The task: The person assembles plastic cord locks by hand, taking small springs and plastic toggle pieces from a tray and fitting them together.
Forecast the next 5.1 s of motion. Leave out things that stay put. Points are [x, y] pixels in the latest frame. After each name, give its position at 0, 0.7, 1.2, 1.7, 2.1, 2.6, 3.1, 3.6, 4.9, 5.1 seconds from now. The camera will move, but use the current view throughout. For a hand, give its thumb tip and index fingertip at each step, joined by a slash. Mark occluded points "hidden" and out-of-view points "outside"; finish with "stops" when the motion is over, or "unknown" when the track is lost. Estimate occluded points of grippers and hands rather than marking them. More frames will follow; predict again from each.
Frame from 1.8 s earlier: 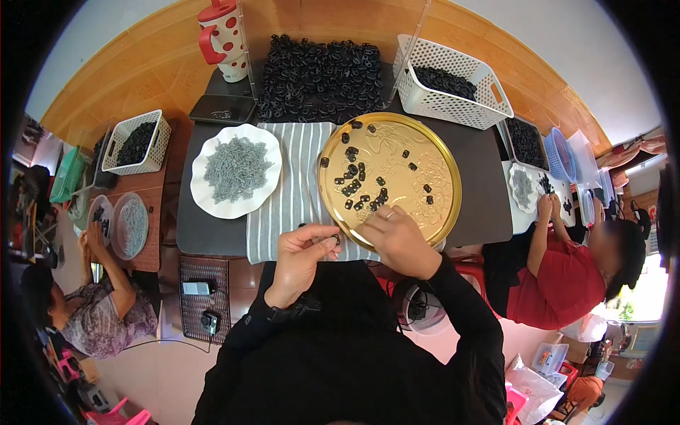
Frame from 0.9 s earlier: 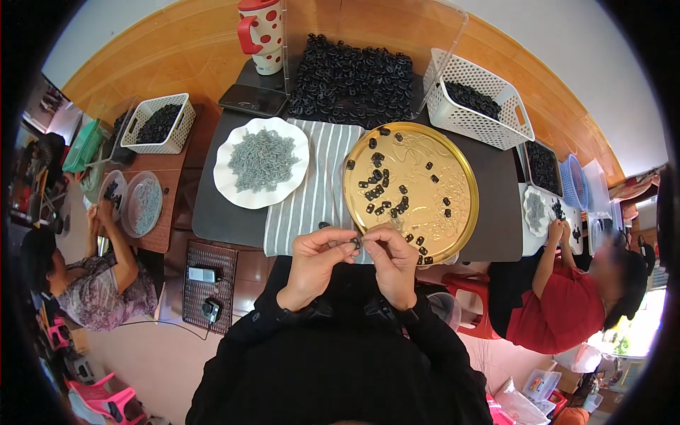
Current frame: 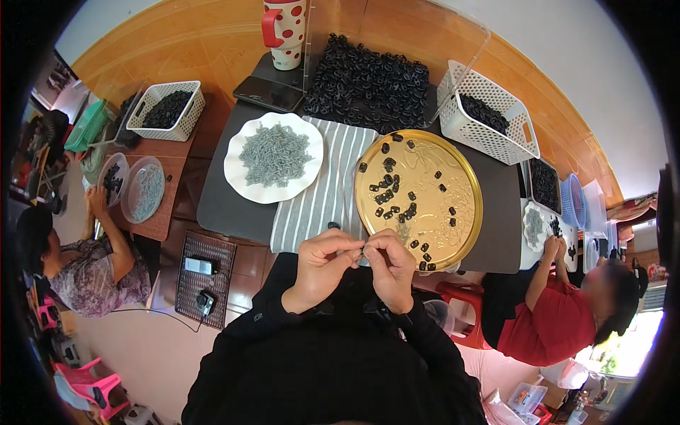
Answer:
black plastic toggle insert: [362, 251] [290, 233] [293, 233] [314, 240] [319, 242] [321, 245] [323, 246] [324, 249] [326, 253] [326, 254]
black oval cord lock housing: [334, 225] [334, 225] [327, 228] [331, 233] [330, 237] [330, 240] [332, 241] [333, 242] [331, 248] [331, 250]
small metal spring: [363, 249] [293, 231] [297, 233] [317, 239] [323, 240] [325, 243] [327, 244] [328, 246] hidden hidden
left hand: [355, 252]/[364, 243] [286, 237]/[289, 224] [292, 239]/[294, 224] [313, 245]/[317, 229] [315, 248]/[320, 232] [316, 248]/[322, 235] [318, 250]/[324, 237] [319, 252]/[325, 238] [324, 258]/[326, 236] [323, 260]/[326, 240]
right hand: [367, 248]/[368, 248] [346, 241]/[342, 231] [331, 232]/[329, 222] [336, 235]/[330, 224] [337, 239]/[331, 228] [336, 244]/[332, 232] [337, 246]/[333, 235] [339, 247]/[335, 236] [328, 263]/[330, 237] [331, 261]/[329, 238]

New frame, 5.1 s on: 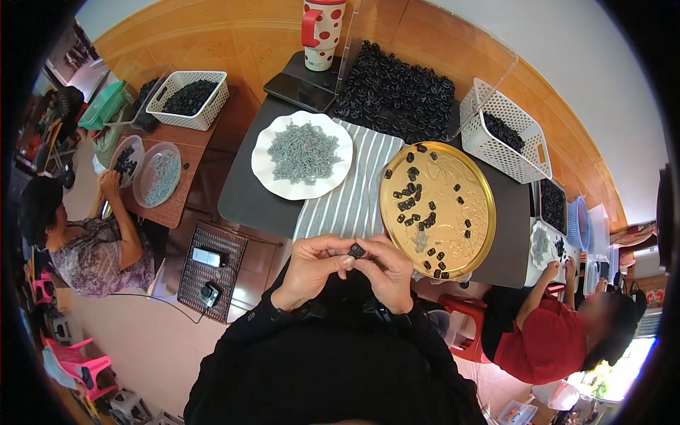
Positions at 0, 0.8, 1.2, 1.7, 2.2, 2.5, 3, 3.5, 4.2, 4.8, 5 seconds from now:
black plastic toggle insert: [353, 254] [355, 256] [357, 258] [360, 261] [542, 139] hidden hidden hidden hidden hidden hidden
black oval cord lock housing: [357, 251] [359, 254] [360, 257] [364, 261] [542, 137] hidden hidden hidden hidden hidden hidden
black oval cord lock housing: hidden hidden hidden hidden hidden hidden hidden [388, 229] [359, 224] stops
left hand: [349, 259]/[354, 240] [346, 260]/[353, 243] [350, 262]/[356, 248] [356, 263]/[361, 255] [358, 255]/[364, 239] [350, 251]/[357, 239] [347, 251]/[353, 239] [365, 251]/[373, 235] [356, 230]/[357, 221] [400, 248]/[405, 246] [397, 247]/[402, 248]
right hand: [356, 261]/[358, 238] [353, 265]/[360, 240] [358, 264]/[361, 243] [362, 265]/[368, 250] [535, 152]/[531, 144] [505, 158]/[501, 153] [414, 157]/[416, 152] [397, 231]/[397, 230] [405, 221]/[407, 218] [411, 251]/[413, 250] [427, 242]/[431, 241]

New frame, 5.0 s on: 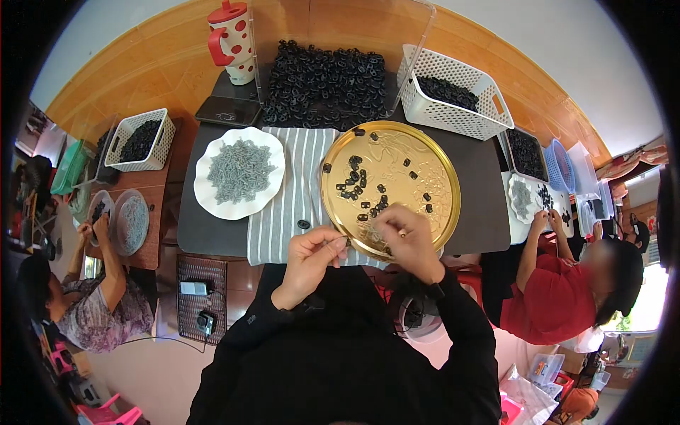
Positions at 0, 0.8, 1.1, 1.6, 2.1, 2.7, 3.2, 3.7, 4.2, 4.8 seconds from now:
black plastic toggle insert: [346, 243] [331, 248] [335, 250] [335, 253] [337, 251] [350, 248] [344, 250] [341, 250] [336, 256] [275, 249]
small metal spring: hidden hidden hidden hidden [386, 212] [367, 242] [346, 244] [343, 247] [337, 252] [279, 247]
left hand: [342, 243]/[348, 242] [325, 250]/[330, 251] [329, 251]/[333, 252] [331, 254]/[335, 255] [331, 251]/[336, 252] [343, 247]/[349, 249] [338, 250]/[344, 248] [335, 252]/[340, 253] [328, 256]/[332, 251] [270, 250]/[272, 240]
right hand: [374, 230]/[377, 228] [391, 215]/[387, 209] [386, 217]/[384, 210] [377, 222]/[375, 216] [395, 213]/[390, 210] [376, 241]/[371, 234] [353, 248]/[351, 245] [348, 248]/[348, 249] [344, 253]/[342, 244] [306, 235]/[301, 224]

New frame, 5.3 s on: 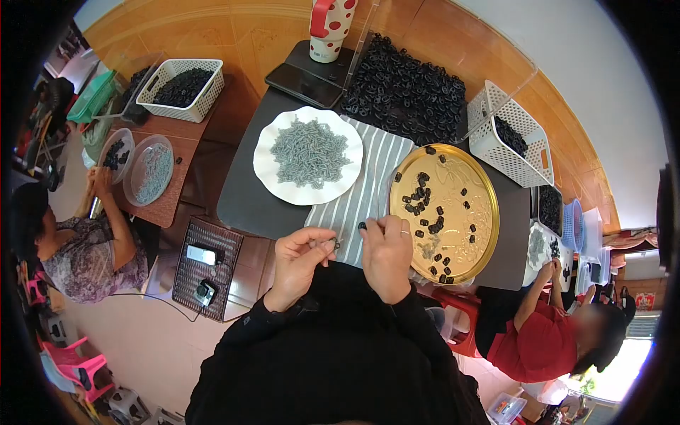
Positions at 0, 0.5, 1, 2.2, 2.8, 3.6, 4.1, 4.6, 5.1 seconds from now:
black oval cord lock housing: [362, 226] [371, 239] [367, 251] [371, 259] [371, 263] [373, 265] [373, 262] [373, 256] [374, 264]
black plastic toggle insert: [336, 243] [349, 251] [361, 256] [369, 264] [369, 267] [371, 268] [371, 266] [370, 261] [372, 268]
small metal spring: [340, 242] [354, 250] [365, 255] hidden hidden hidden hidden hidden hidden
left hand: [330, 244]/[334, 233] [345, 252]/[351, 241] [354, 259]/[362, 247] [364, 266]/[370, 251] [363, 271]/[370, 251] [364, 271]/[371, 257] [364, 268]/[370, 254] [365, 266]/[369, 249] [368, 271]/[372, 253]
right hand: [372, 237]/[370, 225] [377, 242]/[372, 232] [376, 255]/[373, 245] [380, 264]/[377, 255] [370, 273]/[379, 252] [381, 267]/[378, 257] [383, 263]/[382, 256] [374, 269]/[379, 254] [376, 272]/[381, 258]

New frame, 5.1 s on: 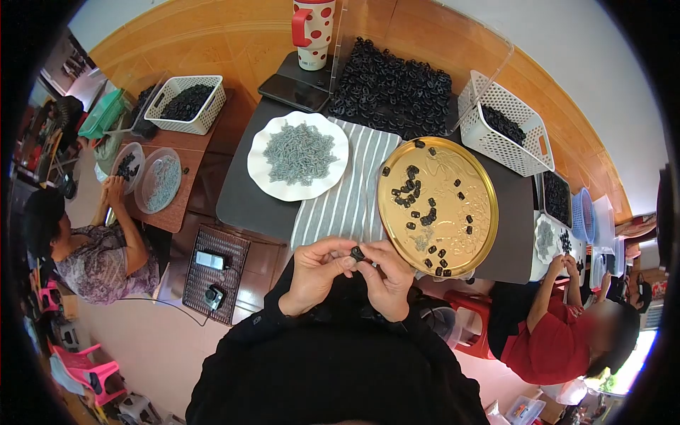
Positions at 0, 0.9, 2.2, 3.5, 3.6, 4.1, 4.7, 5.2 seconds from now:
black oval cord lock housing: [358, 253] [359, 255] [529, 135] hidden hidden hidden hidden hidden
black plastic toggle insert: [355, 256] [356, 258] [529, 137] hidden hidden hidden hidden hidden
black plastic toggle insert: hidden hidden hidden [422, 226] [397, 260] [391, 269] [378, 259] [405, 259]
left hand: [352, 260]/[355, 242] [351, 262]/[353, 244] [354, 260]/[360, 242] [367, 269]/[375, 253] [380, 275]/[393, 260] [386, 273]/[398, 262] [376, 263]/[384, 253] [400, 260]/[410, 254]
right hand: [360, 261]/[362, 245] [363, 263]/[363, 246] [534, 146]/[528, 144] [422, 236]/[422, 227] [405, 265]/[404, 257] [426, 266]/[425, 262] [440, 252]/[441, 244] [429, 257]/[434, 240]

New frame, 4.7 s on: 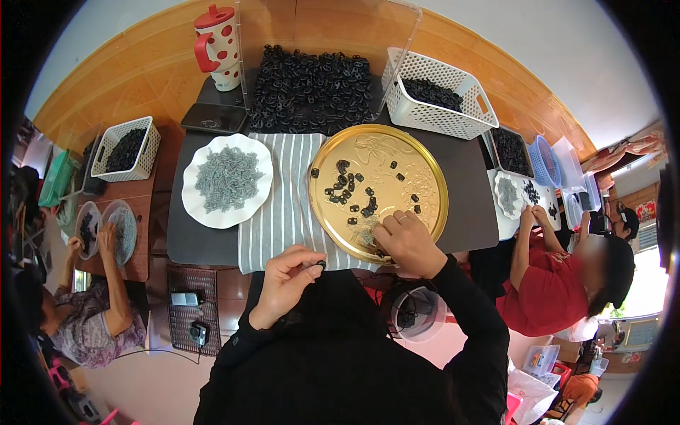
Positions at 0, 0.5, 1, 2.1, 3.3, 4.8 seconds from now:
black plastic toggle insert: [321, 265] [347, 258] [341, 250] [348, 250] [377, 245] [386, 238]
small metal spring: hidden [371, 250] [346, 249] [354, 250] [380, 242] [390, 238]
left hand: [319, 269]/[325, 256] [343, 260]/[351, 252] [340, 251]/[346, 248] [348, 246]/[351, 246] [374, 242]/[376, 244] [382, 239]/[386, 235]
right hand: [388, 240]/[386, 232] [374, 249]/[372, 231] [354, 251]/[351, 241] [365, 250]/[361, 239] [383, 248]/[387, 241] [395, 243]/[397, 240]

